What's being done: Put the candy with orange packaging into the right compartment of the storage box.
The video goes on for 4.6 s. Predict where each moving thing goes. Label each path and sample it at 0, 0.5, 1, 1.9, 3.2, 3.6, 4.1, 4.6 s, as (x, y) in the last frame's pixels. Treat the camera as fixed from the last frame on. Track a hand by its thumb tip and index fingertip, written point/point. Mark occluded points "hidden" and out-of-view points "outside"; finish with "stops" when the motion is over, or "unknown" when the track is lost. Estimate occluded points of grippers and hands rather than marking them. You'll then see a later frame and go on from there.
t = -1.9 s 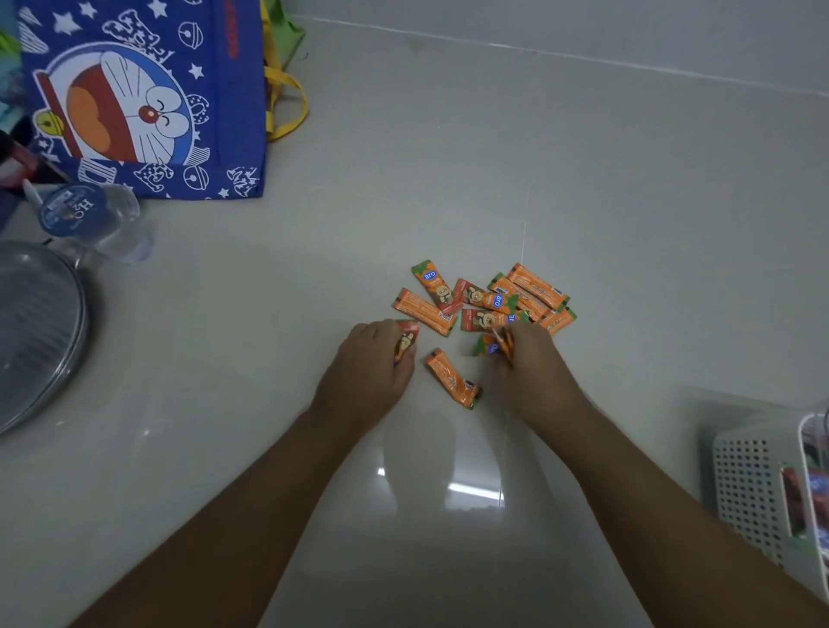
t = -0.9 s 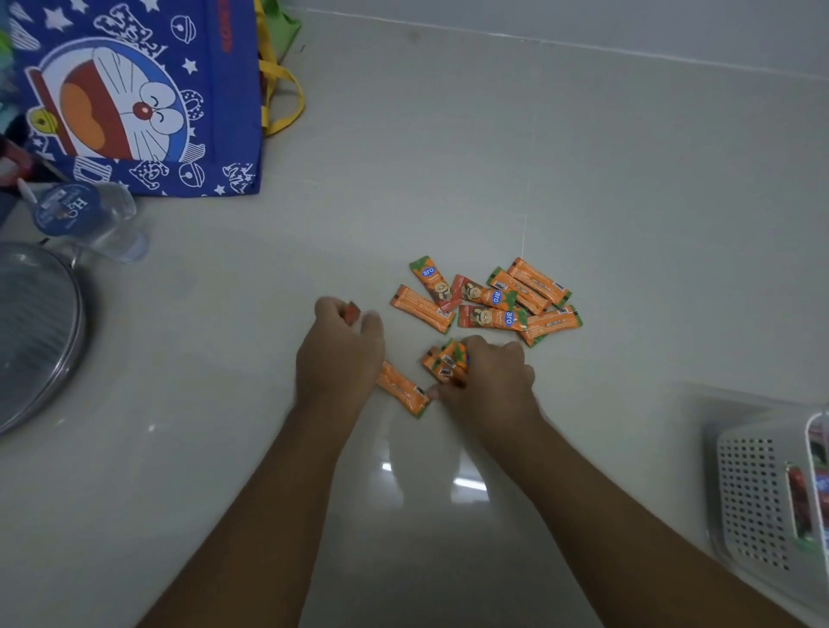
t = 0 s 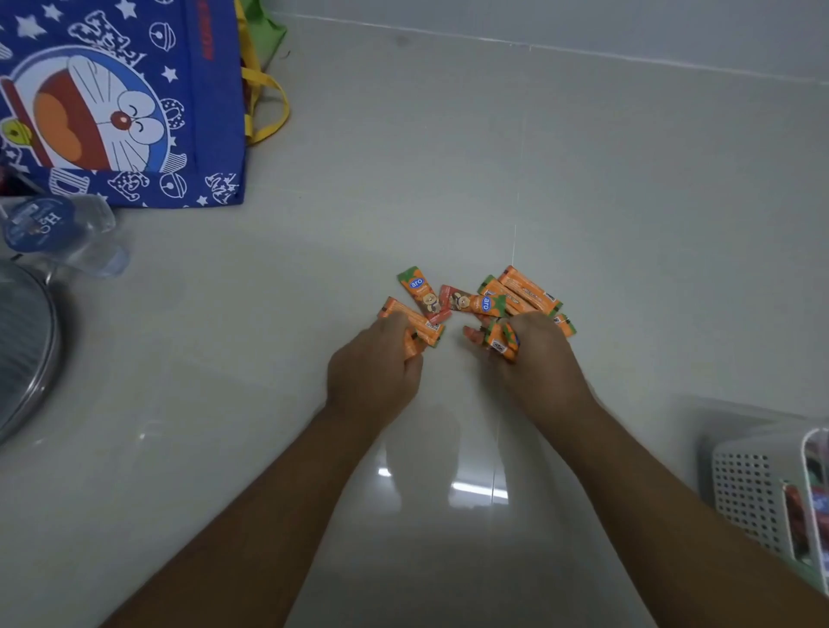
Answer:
bunch of orange candy packets: (500, 338) (483, 302) (564, 324) (575, 279) (698, 444) outside outside hidden
orange candy packet: (412, 344) (408, 322) (429, 318) (494, 331) (555, 435) outside outside outside
orange candy packet: (471, 303) (471, 303) (471, 303) (529, 343) hidden hidden hidden hidden
orange candy packet: (563, 326) (563, 326) (541, 340) hidden hidden hidden hidden hidden
left hand: (413, 350)/(404, 338) (413, 322)/(400, 315) (425, 333)/(413, 306) (496, 342)/(498, 300) (564, 473)/(580, 478) outside outside outside
right hand: (476, 337)/(496, 350) (470, 313)/(484, 313) (547, 337)/(542, 325) (551, 292)/(562, 271) (682, 480)/(690, 447) outside outside outside

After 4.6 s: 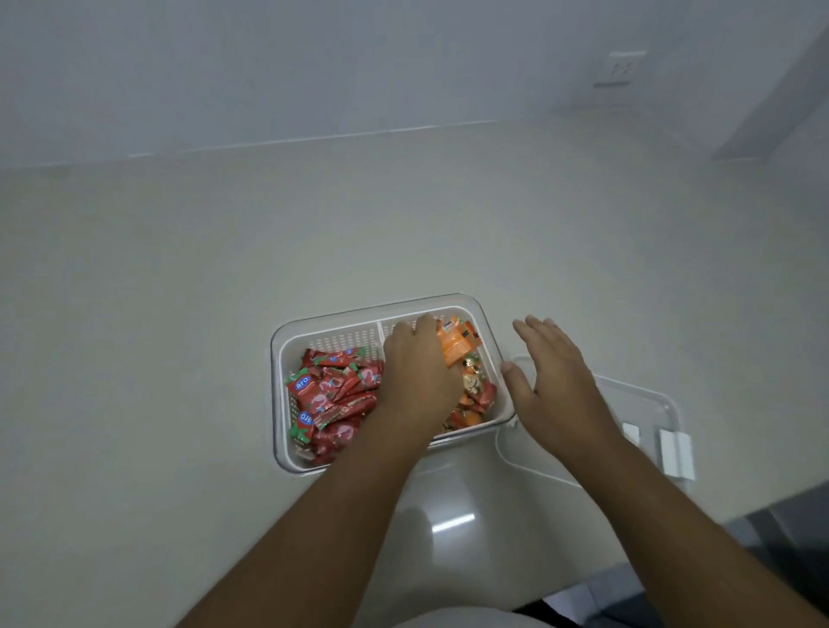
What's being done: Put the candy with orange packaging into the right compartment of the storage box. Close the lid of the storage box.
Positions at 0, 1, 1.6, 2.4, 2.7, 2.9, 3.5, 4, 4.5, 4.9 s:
clear box lid with white latches: (609, 434) (555, 437) (564, 439) (538, 339) (412, 362) (389, 369) stops
left hand: (452, 357)/(437, 334) (567, 403)/(503, 352) (560, 422)/(542, 374) (495, 334)/(495, 278) (346, 373)/(335, 326) (310, 384)/(299, 338) (285, 385)/(271, 341) (328, 348)/(291, 303) (343, 355)/(295, 308) (373, 353)/(342, 307)
right hand: (508, 360)/(518, 318) (662, 440)/(693, 408) (677, 444)/(692, 403) (654, 358)/(620, 303) (510, 357)/(466, 306) (466, 364)/(424, 326) (478, 355)/(450, 324) (431, 340)/(435, 287) (427, 347)/(434, 291) (460, 344)/(485, 303)

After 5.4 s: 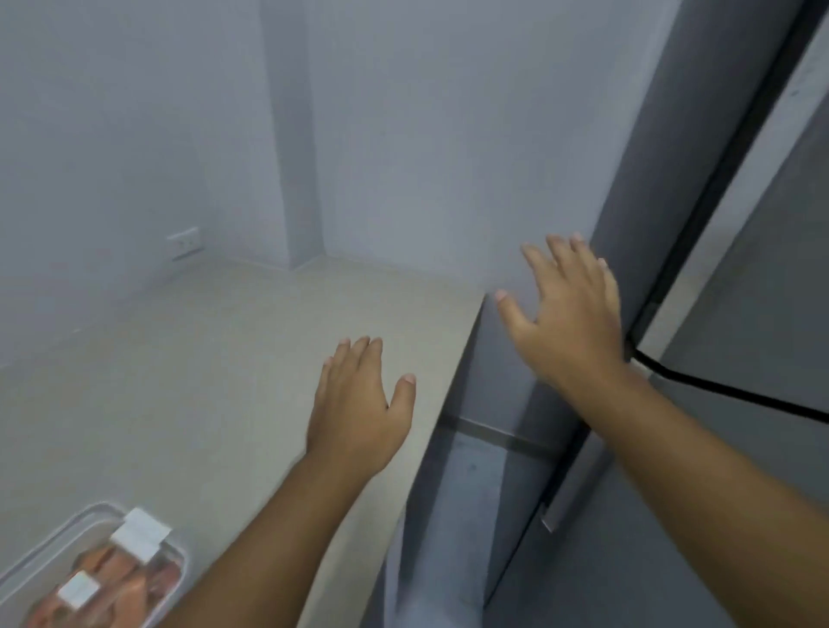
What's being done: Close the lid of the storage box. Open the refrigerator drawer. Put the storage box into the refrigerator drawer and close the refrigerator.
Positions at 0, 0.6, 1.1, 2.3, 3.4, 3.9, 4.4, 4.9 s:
clear two-compartment storage box: (84, 583) (84, 583) (84, 583) (84, 583) (84, 583) (84, 583) outside outside
clear box lid with white latches: (80, 574) (80, 574) (80, 574) (80, 574) (80, 574) (80, 574) outside outside
gray lower refrigerator door: (674, 531) outside outside hidden hidden hidden hidden hidden
left hand: (403, 371)/(373, 334) (663, 409)/(641, 375) (662, 501)/(688, 472) unknown
right hand: (505, 293)/(530, 248) (740, 238)/(825, 153) (720, 435)/(790, 394) unknown

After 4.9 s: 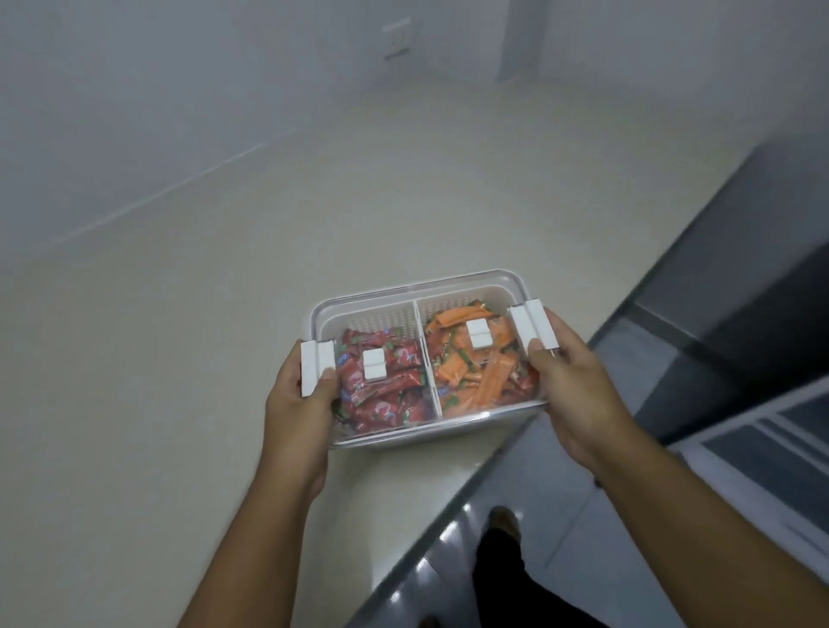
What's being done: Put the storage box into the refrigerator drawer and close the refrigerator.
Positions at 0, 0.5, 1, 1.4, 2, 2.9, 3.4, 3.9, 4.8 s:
clear two-compartment storage box: (425, 360) outside outside outside outside outside stops
clear box lid with white latches: (425, 351) outside outside outside outside outside stops
left hand: (330, 367)/(338, 341) (724, 417)/(733, 389) outside outside outside outside unknown
right hand: (528, 342)/(524, 307) outside outside outside outside outside unknown

